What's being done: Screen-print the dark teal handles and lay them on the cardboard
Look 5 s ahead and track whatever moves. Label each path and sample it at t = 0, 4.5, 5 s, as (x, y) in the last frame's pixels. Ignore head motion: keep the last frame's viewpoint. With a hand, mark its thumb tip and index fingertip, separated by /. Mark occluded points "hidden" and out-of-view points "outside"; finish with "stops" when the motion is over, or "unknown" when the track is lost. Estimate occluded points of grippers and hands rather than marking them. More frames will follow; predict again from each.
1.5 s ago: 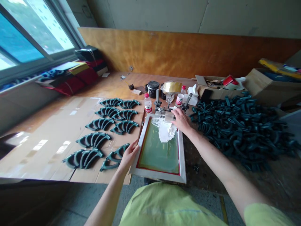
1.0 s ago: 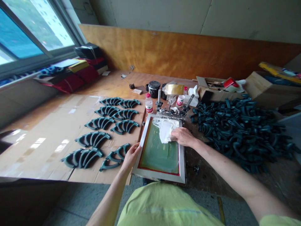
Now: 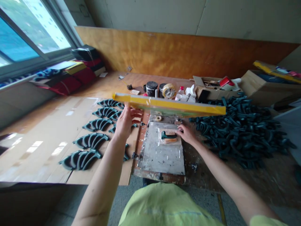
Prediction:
screen-printing frame with green mesh: (168, 109) (174, 106) (174, 106)
bunch of nested dark teal handles: (125, 153) (113, 155) (113, 158)
dark teal handle: (168, 135) (100, 172) (98, 174)
left hand: (127, 104)/(137, 107) (119, 156)/(110, 162) (124, 157)/(116, 161)

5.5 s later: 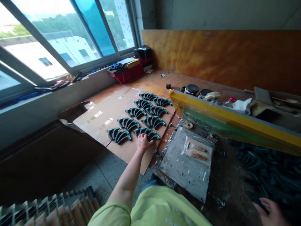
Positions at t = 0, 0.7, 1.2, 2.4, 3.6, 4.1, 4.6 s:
screen-printing frame with green mesh: (228, 124) (228, 124) (193, 150) (182, 156) (177, 106) (177, 106) (186, 146)
small wooden squeegee: hidden hidden (208, 123) (201, 144) hidden hidden (207, 123)
dark teal handle: hidden (194, 147) hidden hidden hidden (152, 160) (152, 160)
dark teal handle: hidden hidden hidden hidden (254, 184) (200, 153) hidden
left hand: (152, 140)/(148, 137) (161, 124)/(159, 122) (166, 123)/(171, 128) (167, 143)/(166, 140) unknown

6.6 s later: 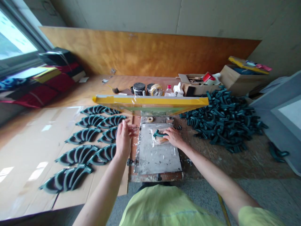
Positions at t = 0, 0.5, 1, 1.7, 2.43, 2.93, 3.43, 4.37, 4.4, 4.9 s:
screen-printing frame with green mesh: (151, 105) (151, 105) (151, 105) (154, 142) (153, 147) (153, 147) (153, 114) (152, 105) stops
small wooden squeegee: (158, 112) (158, 112) (158, 112) (158, 112) (164, 133) (158, 123) hidden hidden hidden hidden
dark teal handle: (159, 134) (103, 179) (108, 176) stops
dark teal handle: hidden hidden (185, 131) hidden hidden hidden (161, 136) (99, 183) (100, 183) hidden
dark teal handle: hidden hidden hidden hidden hidden hidden hidden (204, 138) (203, 139) (159, 135)
left hand: (127, 122)/(132, 122) (106, 174)/(109, 184) (115, 155)/(114, 160) (118, 136)/(127, 136) (134, 151)/(134, 146) (134, 150)/(132, 145) (115, 112)/(126, 115) (104, 183)/(103, 191) (105, 183)/(104, 191) (117, 133)/(119, 139)
right hand: (164, 138)/(162, 135) (193, 136)/(189, 134) (187, 134)/(187, 131) (174, 129)/(170, 128) (166, 135)/(164, 138) (160, 128)/(155, 122) (168, 129)/(169, 127) (204, 138)/(202, 136) (202, 137)/(200, 136) (157, 133)/(154, 132)

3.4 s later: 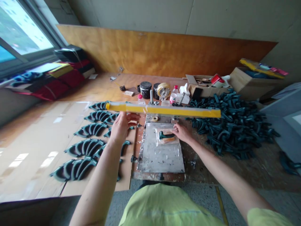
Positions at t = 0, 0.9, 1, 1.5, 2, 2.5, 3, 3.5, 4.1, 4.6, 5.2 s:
screen-printing frame with green mesh: (162, 113) (161, 104) (161, 104) (161, 104) (161, 136) (158, 147) (158, 147) (159, 134) (169, 106) stops
small wooden squeegee: hidden hidden hidden hidden (165, 110) (166, 131) (166, 138) (164, 111) stops
dark teal handle: (166, 136) (104, 176) (104, 176) hidden hidden (106, 174) stops
dark teal handle: hidden (210, 141) (208, 142) (164, 134) hidden hidden hidden hidden (150, 147) (95, 184) (96, 185)
left hand: (124, 108)/(134, 112) (109, 176)/(107, 184) (109, 176)/(108, 184) (124, 130)/(125, 135) (123, 125)/(133, 127) (138, 148)/(138, 144) (138, 148)/(139, 146) (124, 125)/(134, 126) (153, 147)/(156, 151) (98, 180)/(105, 187) (101, 182)/(104, 190)
right hand: (173, 130)/(174, 127) (210, 141)/(207, 139) (208, 141)/(205, 139) (162, 132)/(159, 131) (180, 127)/(176, 124) (169, 133)/(166, 134) (168, 138)/(164, 139) (177, 115)/(177, 112) (157, 153)/(156, 151) (214, 137)/(210, 139) (210, 137)/(209, 136)

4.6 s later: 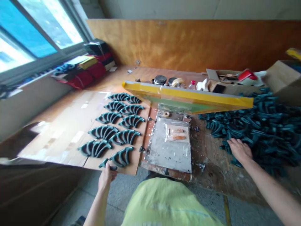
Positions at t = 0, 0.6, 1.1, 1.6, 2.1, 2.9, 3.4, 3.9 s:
screen-printing frame with green mesh: (181, 102) (181, 102) (181, 102) (169, 135) (165, 143) (165, 144) (176, 121) (196, 101)
small wooden squeegee: (176, 107) (176, 107) (176, 107) (176, 107) (174, 123) (177, 119) (176, 106) hidden
dark teal handle: (228, 146) (228, 142) (173, 132) hidden hidden hidden (172, 132) (157, 142)
left hand: (110, 162)/(116, 169) (113, 164)/(114, 171) (120, 131)/(124, 135) (136, 121)/(144, 124) (146, 142)/(145, 138) (145, 142)/(145, 139) (134, 108)/(143, 110) (157, 142)/(161, 147)
right hand: (231, 142)/(225, 144) (227, 141)/(225, 140) (176, 135)/(172, 133) unknown

